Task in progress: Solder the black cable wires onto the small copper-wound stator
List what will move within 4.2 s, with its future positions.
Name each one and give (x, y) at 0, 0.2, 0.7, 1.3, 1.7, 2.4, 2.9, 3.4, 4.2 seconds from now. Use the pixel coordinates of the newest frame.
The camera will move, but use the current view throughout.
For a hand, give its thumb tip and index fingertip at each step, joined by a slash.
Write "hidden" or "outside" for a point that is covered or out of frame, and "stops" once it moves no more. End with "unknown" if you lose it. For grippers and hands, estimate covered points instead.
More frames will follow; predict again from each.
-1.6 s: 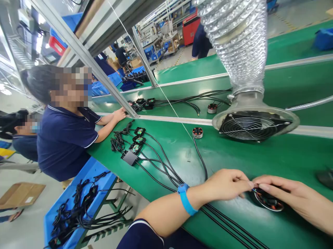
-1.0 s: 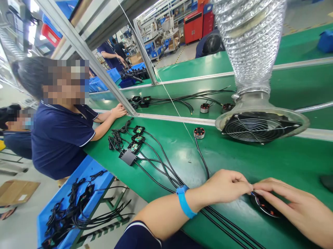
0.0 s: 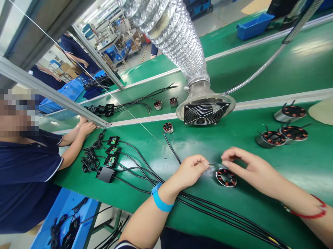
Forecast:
copper-wound stator: (226, 178) (222, 174) (218, 172) (226, 168) hidden hidden hidden hidden hidden
right hand: (219, 162)/(218, 164) (219, 168)/(215, 172) (211, 165)/(208, 167) (218, 162)/(219, 160) (219, 165)/(216, 165) (219, 167)/(215, 169) (220, 166)/(216, 169) (218, 163)/(215, 166) (217, 161)/(215, 164)

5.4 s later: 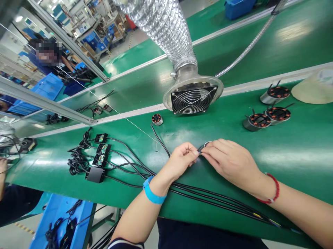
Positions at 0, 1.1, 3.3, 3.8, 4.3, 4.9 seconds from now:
copper-wound stator: (207, 148) (202, 145) (159, 121) stops
copper-wound stator: (257, 122) (257, 122) (257, 122) (252, 123) (200, 158) (201, 158)
soldering iron: hidden hidden hidden (267, 136) (223, 173) (215, 167)
thin silver solder wire: (106, 104) (106, 104) (117, 115) (114, 117) (107, 103) (110, 109)
left hand: (202, 151)/(195, 154) (187, 141)/(188, 144) (192, 168)/(194, 172) (195, 160)/(196, 167) (190, 154)/(186, 156) (197, 150)/(191, 155)
right hand: (203, 152)/(204, 154) (203, 147)/(198, 141) unknown

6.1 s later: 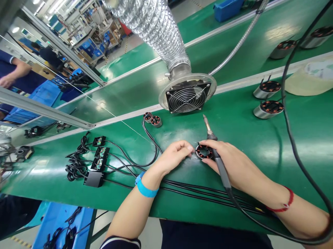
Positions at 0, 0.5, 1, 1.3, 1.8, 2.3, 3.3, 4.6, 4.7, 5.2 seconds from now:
copper-wound stator: (204, 152) (210, 146) stops
soldering iron: (219, 159) (246, 141) (304, 167) (322, 169) (329, 171) outside (308, 184) (254, 179) (252, 178) (248, 177)
black cable with colored wire ends: (187, 185) (171, 182) (198, 172) (202, 180) (203, 184) (201, 183) (217, 202) (172, 178) stops
thin silver solder wire: (109, 113) (113, 117) (110, 127) (110, 129) (111, 129) (109, 130) (114, 114) (126, 116) (127, 114) (130, 113)
left hand: (199, 148)/(196, 153) (215, 195)/(212, 191) (201, 173)/(196, 172) (202, 177)/(199, 181) (202, 182)/(200, 186) (202, 180)/(200, 185) (230, 164)/(229, 183) (194, 143)/(195, 146) stops
right hand: (205, 155)/(200, 144) (225, 141)/(224, 123) (252, 150)/(252, 130) (256, 155)/(252, 131) (266, 163)/(254, 136) (266, 167)/(266, 141) (248, 167)/(250, 141) (231, 163)/(224, 159) (229, 163)/(223, 159) (227, 163)/(219, 159)

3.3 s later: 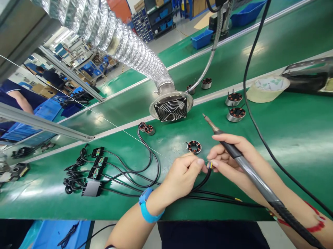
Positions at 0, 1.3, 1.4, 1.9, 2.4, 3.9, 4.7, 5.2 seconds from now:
soldering iron: (243, 163) (219, 167) (218, 167) (215, 166) (215, 166) (200, 150) (202, 145) (203, 146)
black cable with colored wire ends: (195, 190) (162, 175) (162, 174) (161, 174) (161, 173) (161, 175) (163, 177) (163, 178)
thin silver solder wire: (112, 125) (122, 127) (123, 125) (126, 124) (126, 124) (118, 125) (116, 127) (118, 119)
left hand: (202, 158)/(205, 174) (180, 146)/(182, 148) (180, 146)/(182, 148) (180, 146)/(181, 148) (180, 145)/(182, 148) (180, 144)/(183, 147) (182, 143)/(179, 146) (183, 145)/(182, 147)
right hand: (211, 157)/(211, 139) (206, 158)/(199, 155) (205, 159)/(198, 155) (203, 159)/(196, 155) (203, 159)/(195, 154) (189, 147)/(187, 135) (190, 145)/(190, 131) (188, 144)/(189, 131)

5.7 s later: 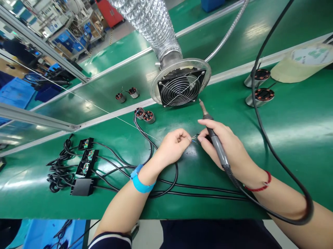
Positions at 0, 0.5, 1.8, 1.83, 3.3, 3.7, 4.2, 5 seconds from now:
soldering iron: (215, 140) (265, 161) (258, 173) (258, 170) (222, 147) (217, 143) (264, 175) (260, 186)
thin silver solder wire: (107, 112) (110, 112) (119, 115) (119, 115) (110, 105) (112, 109) (116, 113) (120, 116)
left hand: (190, 139)/(189, 142) (192, 139)/(192, 144) (192, 138)/(192, 143) (192, 138)/(192, 143) (193, 140)/(199, 145) (189, 141)/(193, 144) (193, 142)/(196, 145) (194, 142)/(196, 143)
right hand: (202, 136)/(197, 123) (233, 149)/(231, 136) (227, 157)/(223, 148) (226, 156)/(222, 144) (204, 141)/(202, 125) (206, 138)/(199, 125) (232, 159)/(230, 147) (230, 168)/(226, 164)

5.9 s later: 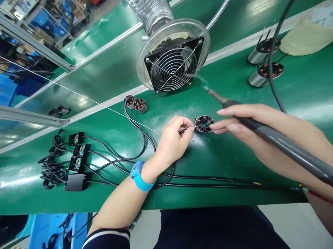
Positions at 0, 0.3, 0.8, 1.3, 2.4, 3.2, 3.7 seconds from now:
copper-wound stator: (204, 124) (204, 124) (203, 123) (201, 125) (204, 129) (203, 134) (208, 144)
soldering iron: (268, 134) (233, 127) (225, 131) (220, 133) (217, 133) (222, 131) (222, 136)
thin silver solder wire: (101, 105) (100, 104) (100, 105) (98, 115) (98, 109) (96, 107) (95, 107)
left hand: (190, 128)/(191, 129) (190, 127)/(191, 128) (190, 127)/(191, 127) (192, 125)/(190, 129) (196, 128)/(190, 132) (193, 129)/(188, 131) (197, 131)/(189, 135)
right hand: (224, 125)/(214, 112) (207, 126)/(202, 109) (205, 128)/(197, 114) (206, 128)/(196, 115) (200, 132)/(193, 115) (200, 127)/(195, 113) (201, 132)/(192, 118)

